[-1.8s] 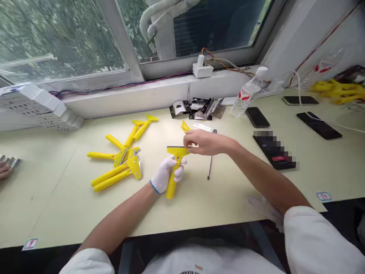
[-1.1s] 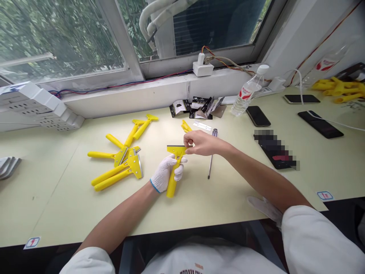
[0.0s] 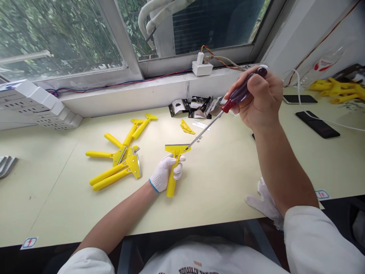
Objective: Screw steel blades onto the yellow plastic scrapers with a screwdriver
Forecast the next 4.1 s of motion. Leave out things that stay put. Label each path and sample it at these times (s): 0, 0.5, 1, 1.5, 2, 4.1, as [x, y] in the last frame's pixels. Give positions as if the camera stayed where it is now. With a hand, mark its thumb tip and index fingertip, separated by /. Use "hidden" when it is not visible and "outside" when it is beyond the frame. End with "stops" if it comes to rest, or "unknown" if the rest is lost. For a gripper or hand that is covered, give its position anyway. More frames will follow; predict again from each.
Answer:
red and purple handled screwdriver: [225, 110] [212, 120] [210, 127] [210, 130] [211, 129] [217, 131]
right hand: [252, 76]/[239, 87] [225, 97]/[221, 101] [219, 116]/[216, 114] [220, 122]/[218, 115] [222, 119]/[220, 113] [234, 119]/[228, 113]

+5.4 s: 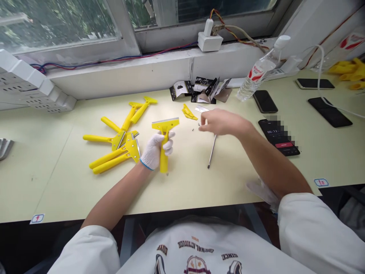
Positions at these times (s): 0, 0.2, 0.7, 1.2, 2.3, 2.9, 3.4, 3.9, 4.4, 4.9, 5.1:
yellow plastic scraper with steel blade: [165, 142] [155, 135] [162, 138] [180, 145] [173, 145] [164, 146] [165, 147] [166, 146] [169, 148] [170, 154] [171, 154]
red and purple handled screwdriver: [214, 143] [214, 143] [214, 143] [214, 143] [214, 143] [214, 143] [214, 143] [214, 143] [214, 143] [215, 138] [220, 122]
small metal screw: [171, 169] [168, 174] hidden hidden hidden hidden hidden hidden hidden [180, 137] [182, 138]
left hand: [165, 139]/[168, 132] [156, 132]/[157, 126] [164, 139]/[168, 133] [174, 150]/[183, 136] [176, 145]/[179, 139] [170, 133]/[172, 134] [174, 135]/[177, 139] [177, 139]/[181, 145] [180, 142]/[182, 148] stops
right hand: [201, 130]/[205, 129] [177, 162]/[175, 160] [172, 175]/[173, 178] [194, 137]/[186, 140] [184, 139]/[182, 143] [184, 133]/[182, 134] [177, 134]/[176, 137] [181, 135]/[179, 137] [182, 139]/[185, 134] [211, 128]/[221, 127] [213, 113]/[217, 112]

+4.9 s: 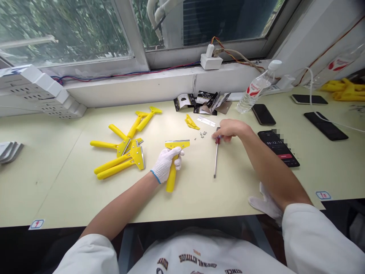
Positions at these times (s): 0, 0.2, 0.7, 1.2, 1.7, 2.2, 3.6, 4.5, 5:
red and purple handled screwdriver: [217, 148] [223, 132] [218, 118] [214, 120] [217, 126] [220, 131] [215, 138] [217, 140] [219, 139]
right hand: [214, 137]/[223, 137] [215, 123]/[219, 123] [218, 105]/[222, 108] [210, 114]/[215, 114] [207, 138]/[208, 125] [214, 134]/[216, 135] [221, 140]/[224, 139] [227, 141]/[221, 145] [224, 141]/[224, 144]

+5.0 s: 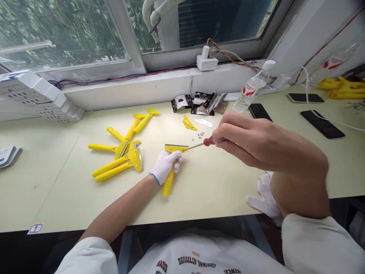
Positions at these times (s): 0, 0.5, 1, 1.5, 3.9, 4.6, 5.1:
red and purple handled screwdriver: [208, 142] [203, 146] [205, 144] [221, 125] [235, 183] [220, 143] [211, 123]
small metal screw: [183, 150] [184, 150] [184, 150] [188, 166] hidden [179, 147] [184, 150]
right hand: [218, 142]/[218, 146] [211, 147]/[215, 149] [210, 141]/[215, 140] [234, 94]/[228, 98] [186, 162]/[185, 166] [210, 133]/[215, 134] [218, 107]/[222, 106]

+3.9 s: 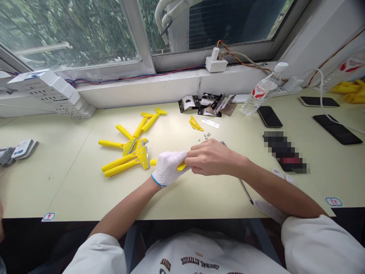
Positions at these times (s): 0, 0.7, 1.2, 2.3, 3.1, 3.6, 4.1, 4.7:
red and purple handled screwdriver: [242, 185] [227, 144] [220, 124] [213, 134] [215, 143] [215, 143] [214, 145] [212, 143]
left hand: [191, 159]/[188, 156] [186, 150]/[186, 155] [189, 155]/[189, 159] stops
right hand: [193, 162]/[192, 165] [217, 133]/[222, 136] [229, 108]/[232, 108] [218, 127]/[221, 123] [216, 136]/[221, 136] [221, 135]/[226, 134] [223, 145]/[219, 145] [217, 139]/[220, 138]

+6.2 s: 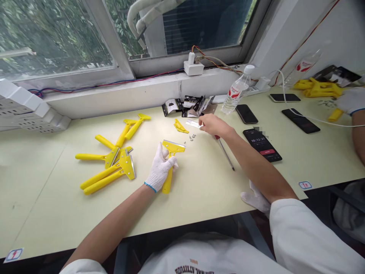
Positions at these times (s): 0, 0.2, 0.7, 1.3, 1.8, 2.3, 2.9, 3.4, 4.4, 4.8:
left hand: [177, 157]/[167, 140] [175, 157]/[175, 151] [174, 158]/[176, 155] [177, 162]/[180, 160] [178, 164]/[182, 162] [174, 158]/[176, 156] [174, 158]/[175, 156] [174, 160]/[175, 157] [172, 161]/[168, 142] [169, 159]/[169, 142]
right hand: [203, 128]/[202, 126] [197, 136]/[196, 134] [188, 138]/[190, 140] [182, 154]/[180, 147] [185, 158]/[182, 154] [181, 148]/[181, 148] [176, 150]/[179, 153] [176, 155]/[176, 151] [183, 134]/[185, 139] [188, 141]/[185, 143]

